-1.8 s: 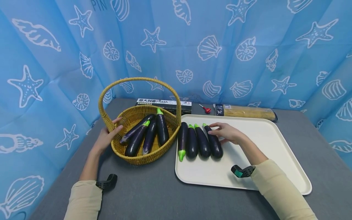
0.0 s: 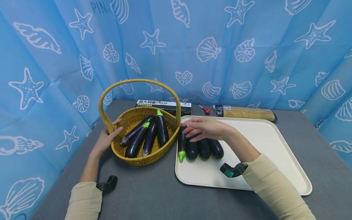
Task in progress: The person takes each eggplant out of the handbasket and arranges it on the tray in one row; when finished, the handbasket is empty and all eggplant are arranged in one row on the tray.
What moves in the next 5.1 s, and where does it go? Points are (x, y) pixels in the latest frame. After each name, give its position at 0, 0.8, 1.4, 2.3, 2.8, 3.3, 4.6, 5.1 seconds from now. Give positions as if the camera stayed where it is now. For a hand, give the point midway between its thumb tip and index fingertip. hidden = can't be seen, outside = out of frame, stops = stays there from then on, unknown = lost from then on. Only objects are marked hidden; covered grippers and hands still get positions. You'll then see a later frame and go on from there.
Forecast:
dark eggplant with green stem: (162, 130) (162, 130) (162, 131) (156, 134) (155, 135) (154, 133) (178, 144) (208, 145)
right hand: (189, 124) (159, 116) (161, 110) (164, 115) (157, 120) (156, 116) (174, 124) (203, 126)

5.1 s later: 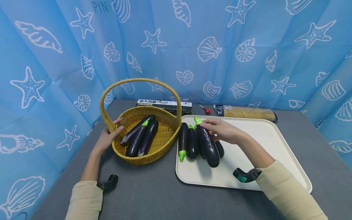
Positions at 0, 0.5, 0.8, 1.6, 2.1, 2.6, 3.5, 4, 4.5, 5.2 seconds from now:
dark eggplant with green stem: (208, 144) (231, 142) (231, 142) (225, 143) stops
right hand: (204, 125) (225, 124) (226, 126) (218, 127) (223, 124) (217, 118) (166, 122) (160, 119) (159, 119) (155, 123)

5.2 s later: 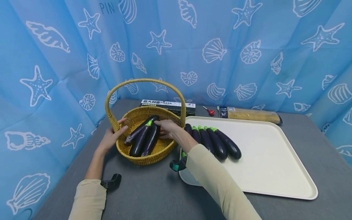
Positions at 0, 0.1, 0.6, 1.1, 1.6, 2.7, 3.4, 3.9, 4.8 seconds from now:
long purple eggplant with grey stem: (151, 138) (151, 138) (151, 137) (157, 129) (159, 127) (230, 145) (245, 139) (239, 138) (242, 138)
right hand: (159, 123) (158, 122) (158, 118) (163, 109) (163, 106) (218, 125) (236, 121) (232, 121) (232, 122)

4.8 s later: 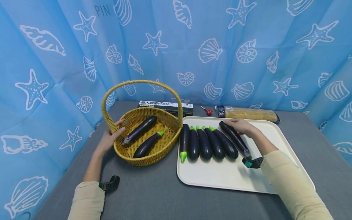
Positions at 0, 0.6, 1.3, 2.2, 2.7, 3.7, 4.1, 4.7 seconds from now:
long purple eggplant with grey stem: (140, 130) (140, 130) (140, 130) (140, 130) (140, 130) (139, 130) (136, 131) (131, 131)
right hand: (229, 121) (243, 109) (211, 117) (158, 120) (157, 118) (152, 122) (147, 123) (139, 128)

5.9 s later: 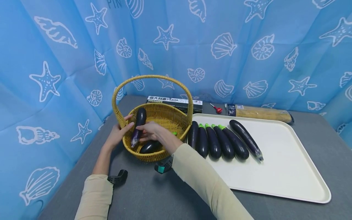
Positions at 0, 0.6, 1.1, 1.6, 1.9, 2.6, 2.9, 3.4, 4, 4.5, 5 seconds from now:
long purple eggplant with grey stem: (139, 125) (149, 116) (164, 127) (193, 139) (210, 143) (255, 136) (264, 136) (259, 139) stops
right hand: (142, 126) (153, 115) (169, 122) (198, 134) (214, 138) (258, 131) (268, 133) (261, 135) (261, 135) (270, 125) (249, 123)

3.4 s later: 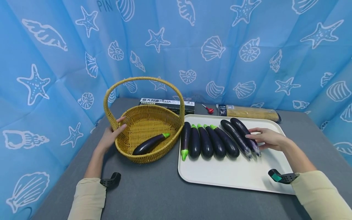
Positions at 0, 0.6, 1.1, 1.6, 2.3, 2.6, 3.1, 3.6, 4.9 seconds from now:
dark eggplant with green stem: (150, 144) (150, 144) (150, 144) (150, 144) (150, 144) (150, 144) (150, 144) (150, 144) (143, 127)
right hand: (251, 133) (251, 133) (258, 124) (239, 122) (190, 122) (174, 125) (159, 128) (155, 134) (149, 128)

